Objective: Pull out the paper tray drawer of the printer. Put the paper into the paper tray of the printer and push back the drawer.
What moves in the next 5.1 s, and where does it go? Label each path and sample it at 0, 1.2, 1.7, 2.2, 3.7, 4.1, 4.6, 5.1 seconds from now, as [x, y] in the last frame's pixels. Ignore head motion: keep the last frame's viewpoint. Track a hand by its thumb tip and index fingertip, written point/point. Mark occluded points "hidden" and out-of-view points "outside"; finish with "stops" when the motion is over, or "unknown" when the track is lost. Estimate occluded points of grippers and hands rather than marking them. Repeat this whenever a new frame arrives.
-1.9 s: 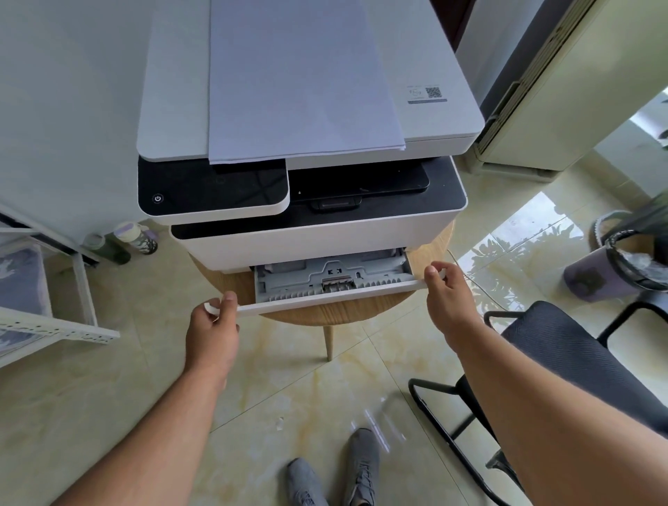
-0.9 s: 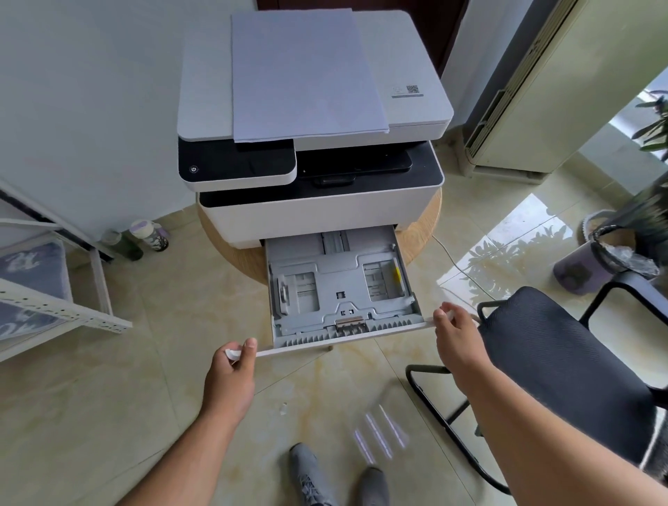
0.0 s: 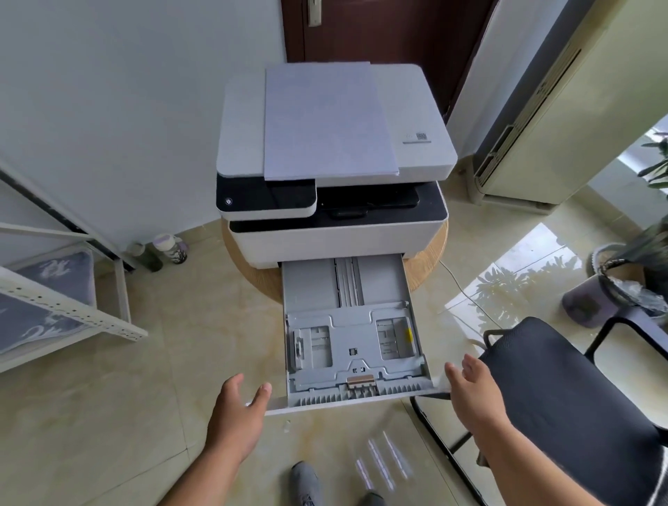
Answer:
stack of white paper: [326, 118] [326, 124] [331, 161] [323, 93] [331, 92] [339, 216] [352, 324] [355, 345]
left hand: [267, 382]/[243, 373] [295, 195]/[283, 175] [284, 181]/[286, 182] [276, 92]/[282, 77] [292, 127]/[290, 113] [292, 273]/[294, 267] [323, 372]/[325, 363] [340, 376]/[323, 377]
right hand: [447, 362]/[465, 353] [379, 166]/[384, 169] [396, 198]/[391, 197] [380, 118]/[371, 102] [385, 132]/[381, 126] [388, 263]/[384, 256] [418, 357]/[407, 355] [416, 369]/[408, 369]

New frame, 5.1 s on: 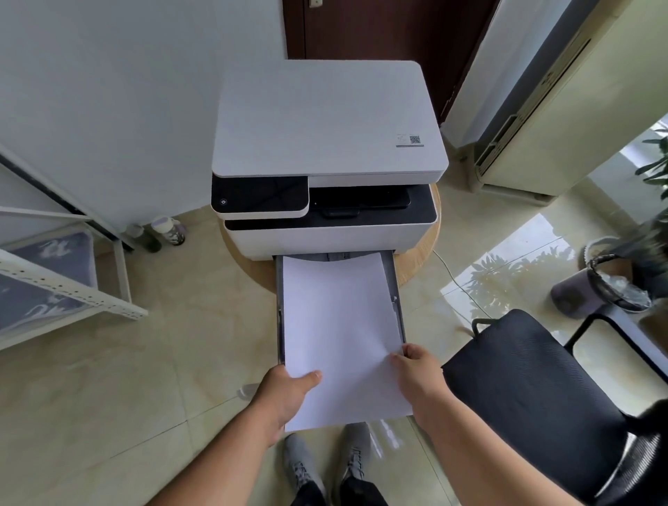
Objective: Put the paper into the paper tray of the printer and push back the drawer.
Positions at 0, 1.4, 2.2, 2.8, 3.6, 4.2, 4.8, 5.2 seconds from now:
stack of white paper: [342, 339] [339, 318] [341, 309] stops
left hand: [327, 369]/[312, 367] [307, 374]/[309, 373] [296, 371]/[294, 365] [310, 385]/[317, 364] [331, 375]/[345, 351] [329, 370]/[331, 363] [298, 359]/[283, 342] [304, 360]/[280, 337]
right hand: [398, 363]/[390, 364] [400, 374]/[392, 366] [397, 363]/[397, 351] [362, 368]/[358, 355] [360, 404]/[358, 393] [356, 390]/[358, 370] [389, 351]/[392, 338] [394, 348]/[397, 340]

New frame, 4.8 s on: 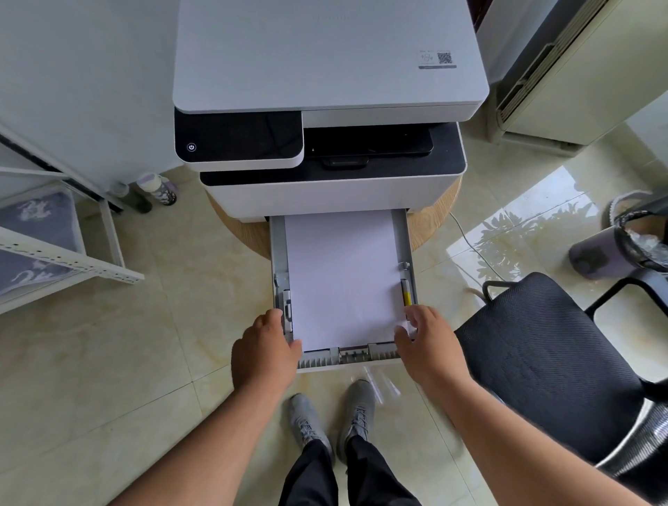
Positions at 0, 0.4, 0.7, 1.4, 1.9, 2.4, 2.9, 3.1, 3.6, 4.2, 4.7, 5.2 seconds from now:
left hand: [297, 334]/[280, 315] [304, 334]/[276, 309] [284, 317]/[287, 312] [283, 315]/[286, 320] [288, 313]/[290, 318] [284, 312]/[283, 315] [283, 311]/[284, 311] [284, 312]/[283, 312] [288, 311]/[287, 316] [290, 309]/[286, 311] [287, 325]/[275, 307] [285, 397]/[279, 360]
right hand: [401, 326]/[404, 309] [406, 322]/[409, 312] [416, 317]/[416, 323] [417, 306]/[412, 313] [413, 308]/[413, 315] [407, 294]/[415, 308] [415, 300]/[416, 307] [415, 300]/[414, 307] [411, 302]/[412, 310] [373, 293]/[377, 254] [388, 316]/[371, 285] [416, 378]/[421, 369]

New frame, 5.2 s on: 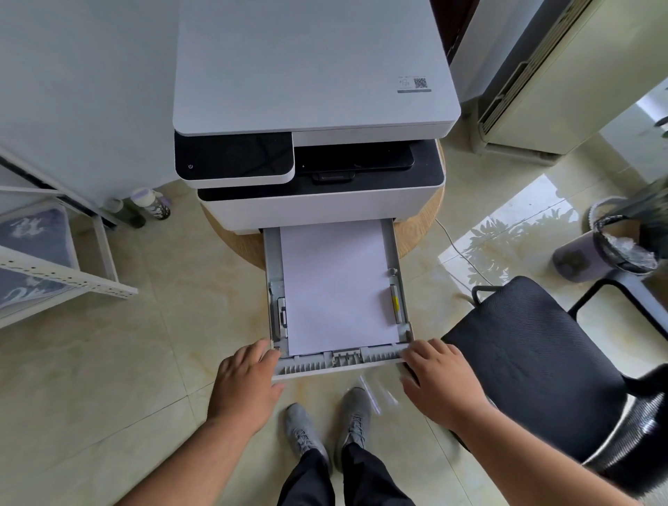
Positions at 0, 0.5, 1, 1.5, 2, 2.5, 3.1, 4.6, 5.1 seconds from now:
grey printer paper tray with white front: [337, 296] [336, 296] [335, 291] [334, 282] [334, 279] [334, 271] [332, 257] [330, 235] [329, 233]
stack of white paper: [337, 287] [337, 286] [336, 282] [335, 274] [335, 270] [334, 261] [332, 248] [329, 226] [329, 223]
left hand: [281, 403]/[275, 367] [282, 371]/[273, 355] [273, 389]/[269, 379] [269, 362]/[267, 355] [271, 342]/[266, 347] [271, 327]/[258, 323] [267, 298]/[219, 269] [267, 250]/[230, 233] [266, 246]/[225, 226]
right hand: [406, 379]/[412, 371] [418, 372]/[425, 370] [402, 358]/[408, 347] [403, 350]/[410, 335] [403, 337]/[413, 329] [401, 316]/[415, 296] [392, 280]/[429, 245] [386, 242]/[414, 213] [384, 239]/[415, 209]

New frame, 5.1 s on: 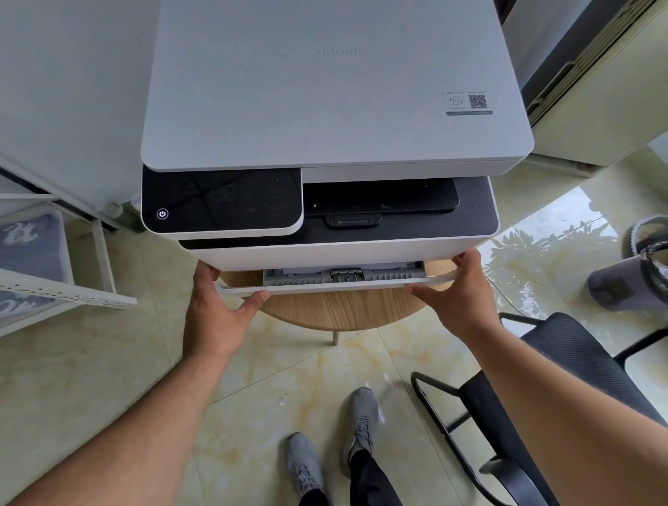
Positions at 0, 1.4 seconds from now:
left hand: [266, 290]/[218, 264] [264, 276]/[218, 266]
right hand: [411, 286]/[450, 250] [409, 270]/[450, 245]

